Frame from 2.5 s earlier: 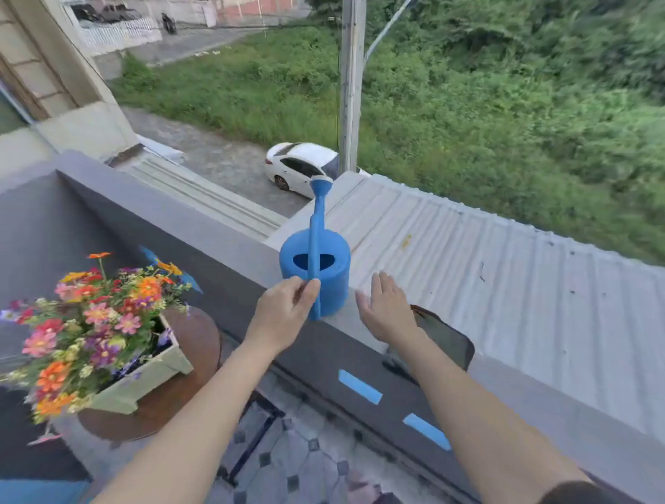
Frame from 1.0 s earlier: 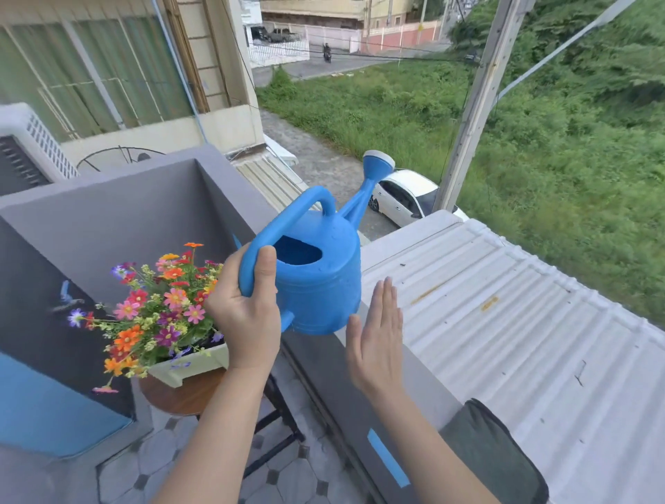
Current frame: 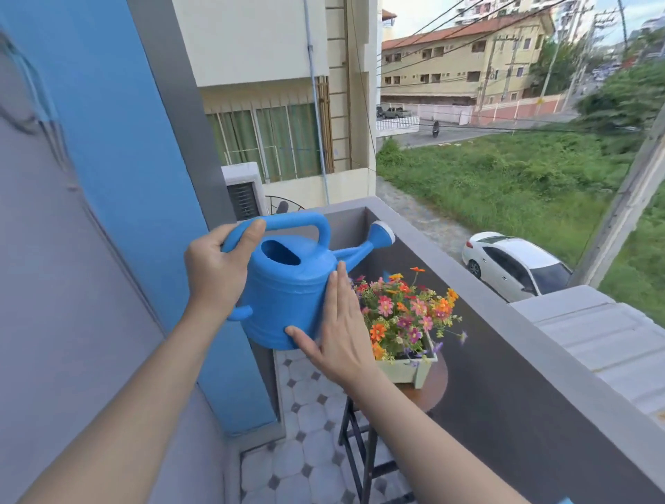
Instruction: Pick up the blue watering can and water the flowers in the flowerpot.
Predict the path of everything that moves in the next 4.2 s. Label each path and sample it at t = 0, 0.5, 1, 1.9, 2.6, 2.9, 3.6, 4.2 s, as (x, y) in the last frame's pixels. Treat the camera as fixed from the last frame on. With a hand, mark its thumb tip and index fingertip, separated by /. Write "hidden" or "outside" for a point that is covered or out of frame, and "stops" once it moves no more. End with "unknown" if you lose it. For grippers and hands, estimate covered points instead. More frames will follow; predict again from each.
blue watering can: (288, 286) (261, 305) (268, 304) (287, 291) (289, 278) (275, 286) (283, 297) (278, 293)
left hand: (258, 218)/(256, 248) (267, 219)/(267, 224) (314, 209)/(303, 224) (343, 192)/(332, 198) (344, 176)/(328, 180) (336, 185)/(318, 190) (343, 198)/(327, 202) (328, 196)/(314, 206)
right hand: (289, 322)/(334, 268) (254, 344)/(314, 292) (262, 345)/(325, 292) (285, 333)/(346, 271) (290, 319)/(350, 262) (280, 328)/(340, 265) (284, 336)/(331, 268) (279, 336)/(313, 272)

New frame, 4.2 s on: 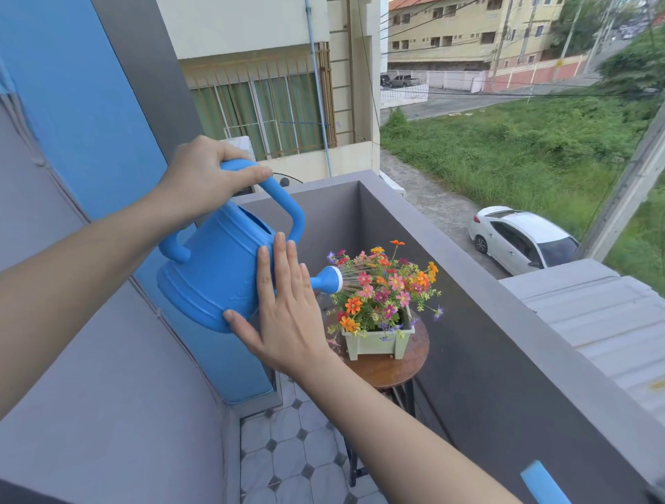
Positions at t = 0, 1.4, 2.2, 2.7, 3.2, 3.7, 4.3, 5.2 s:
blue watering can: (221, 266) (211, 294) (222, 285) (208, 277) (216, 255) (237, 279) (224, 292) (204, 312)
left hand: (273, 166)/(263, 178) (262, 183)/(255, 194) (278, 165)/(266, 178) (258, 166)/(246, 179) (259, 143)/(247, 155) (288, 162)/(275, 173) (281, 178)/(269, 187) (185, 228)/(190, 245)
right hand: (230, 308)/(265, 246) (233, 336)/(264, 269) (242, 324)/(275, 254) (229, 319)/(260, 249) (239, 301)/(267, 230) (248, 322)/(286, 246) (242, 330)/(276, 258) (215, 334)/(243, 280)

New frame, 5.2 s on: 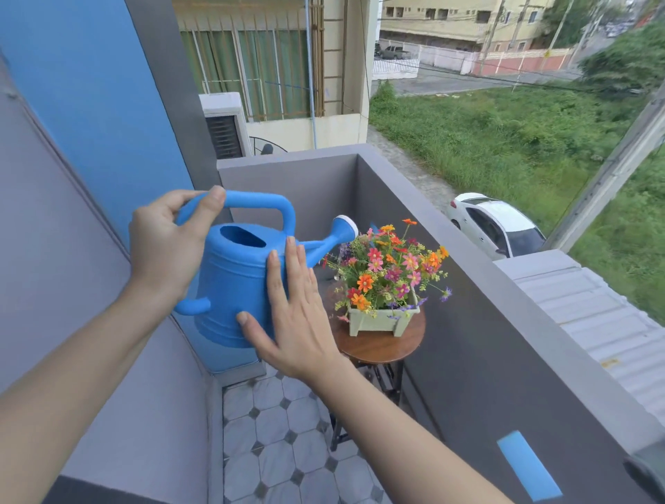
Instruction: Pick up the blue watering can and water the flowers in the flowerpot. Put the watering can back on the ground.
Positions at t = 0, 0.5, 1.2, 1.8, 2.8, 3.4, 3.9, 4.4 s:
blue watering can: (243, 281) (254, 282) (229, 403) (255, 432) (260, 436) stops
dark gray and yellow rag: (648, 473) (648, 473) (648, 473) (648, 473) (648, 473) (648, 473) (648, 473) outside
left hand: (217, 183)/(220, 204) (204, 236)/(192, 278) (212, 417)/(216, 435) (243, 441)/(249, 455) (201, 397)/(200, 384) (370, 249)/(367, 233) (662, 388)/(642, 363) outside/(663, 428)
right hand: (243, 305)/(272, 247) (250, 299)/(279, 253) (241, 422)/(244, 390) (266, 445)/(264, 422) (233, 388)/(238, 361) (418, 274)/(438, 249) outside outside

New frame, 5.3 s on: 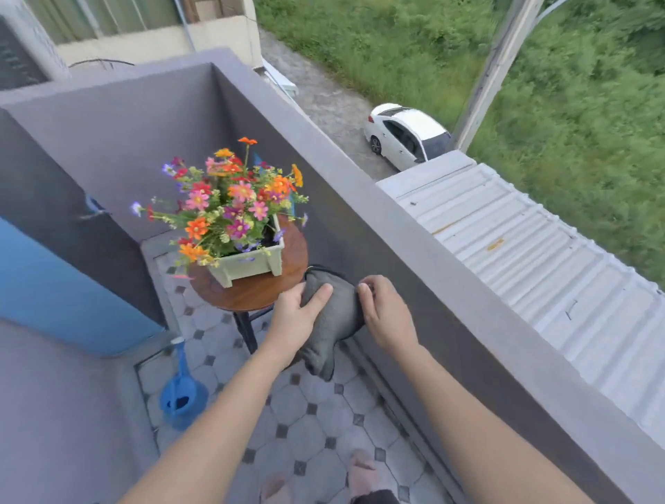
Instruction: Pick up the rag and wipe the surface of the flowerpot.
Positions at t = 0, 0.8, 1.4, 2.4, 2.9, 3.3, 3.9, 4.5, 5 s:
pale green flowerpot with colorful flowers: (243, 247) (250, 244) (243, 228) outside outside outside outside outside outside
dark gray and yellow rag: (330, 317) (211, 318) (205, 307) outside hidden hidden hidden hidden hidden
left hand: (329, 284)/(332, 291) (229, 278)/(212, 268) (221, 260)/(209, 245) unknown
right hand: (362, 284)/(359, 288) (267, 269)/(289, 251) (263, 255)/(273, 247) unknown

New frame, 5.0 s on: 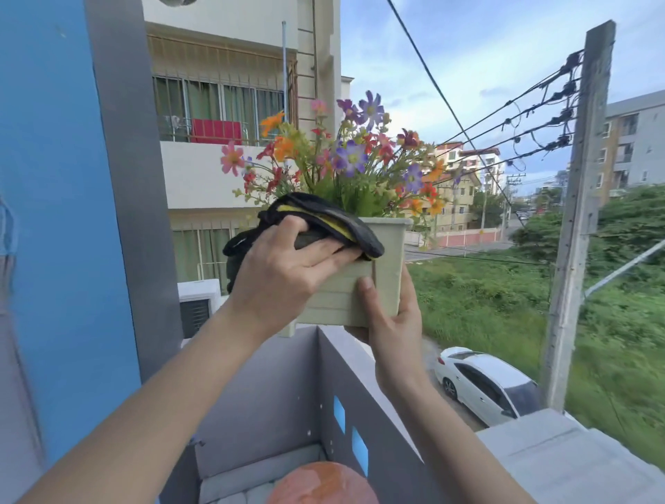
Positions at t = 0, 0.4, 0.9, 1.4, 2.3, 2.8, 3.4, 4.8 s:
pale green flowerpot with colorful flowers: (343, 260) (333, 253) (341, 245) (345, 248) (353, 242) (342, 251) (356, 262) (348, 260)
dark gray and yellow rag: (306, 223) (318, 208) (298, 274) (290, 304) (288, 335) (288, 278) (281, 293) (295, 310)
left hand: (327, 240)/(355, 231) (333, 227)/(367, 200) (308, 301)/(343, 271) (285, 330)/(311, 292) (278, 354)/(296, 323) (297, 318)/(301, 273) (293, 305)/(298, 264) (307, 348)/(316, 305)
right hand: (362, 281)/(381, 252) (350, 281)/(378, 243) (367, 277)/(388, 250) (369, 273)/(391, 246) (378, 266)/(401, 240) (371, 275)/(386, 246) (391, 281)/(388, 264) (380, 283)/(382, 264)

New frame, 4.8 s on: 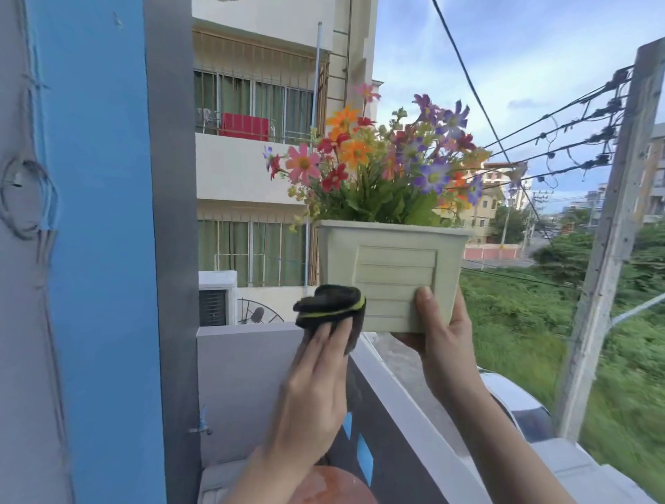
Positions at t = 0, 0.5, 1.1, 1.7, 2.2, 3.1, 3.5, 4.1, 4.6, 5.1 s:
pale green flowerpot with colorful flowers: (388, 265) (391, 279) (379, 291) (378, 287) (372, 279) (320, 273) (347, 278) (372, 264) (369, 267) (381, 285)
dark gray and yellow rag: (332, 312) (332, 277) (323, 261) (299, 289) (290, 285) (267, 336) (284, 320) (301, 272) (309, 323) (315, 314)
left hand: (342, 353)/(355, 310) (336, 292)/(339, 251) (322, 265)/(341, 234) (309, 292)/(306, 256) (295, 281)/(288, 243) (282, 281)/(269, 267) (296, 282)/(265, 248) (310, 322)/(332, 286) (323, 355)/(350, 329) (322, 310)/(325, 283)
right hand: (420, 292)/(424, 273) (427, 308)/(418, 287) (417, 319)/(405, 297) (418, 308)/(406, 293) (423, 302)/(407, 286) (406, 289)/(405, 270) (369, 301)/(383, 275) (404, 288)/(410, 261) (400, 295)/(408, 265) (434, 304)/(396, 303)

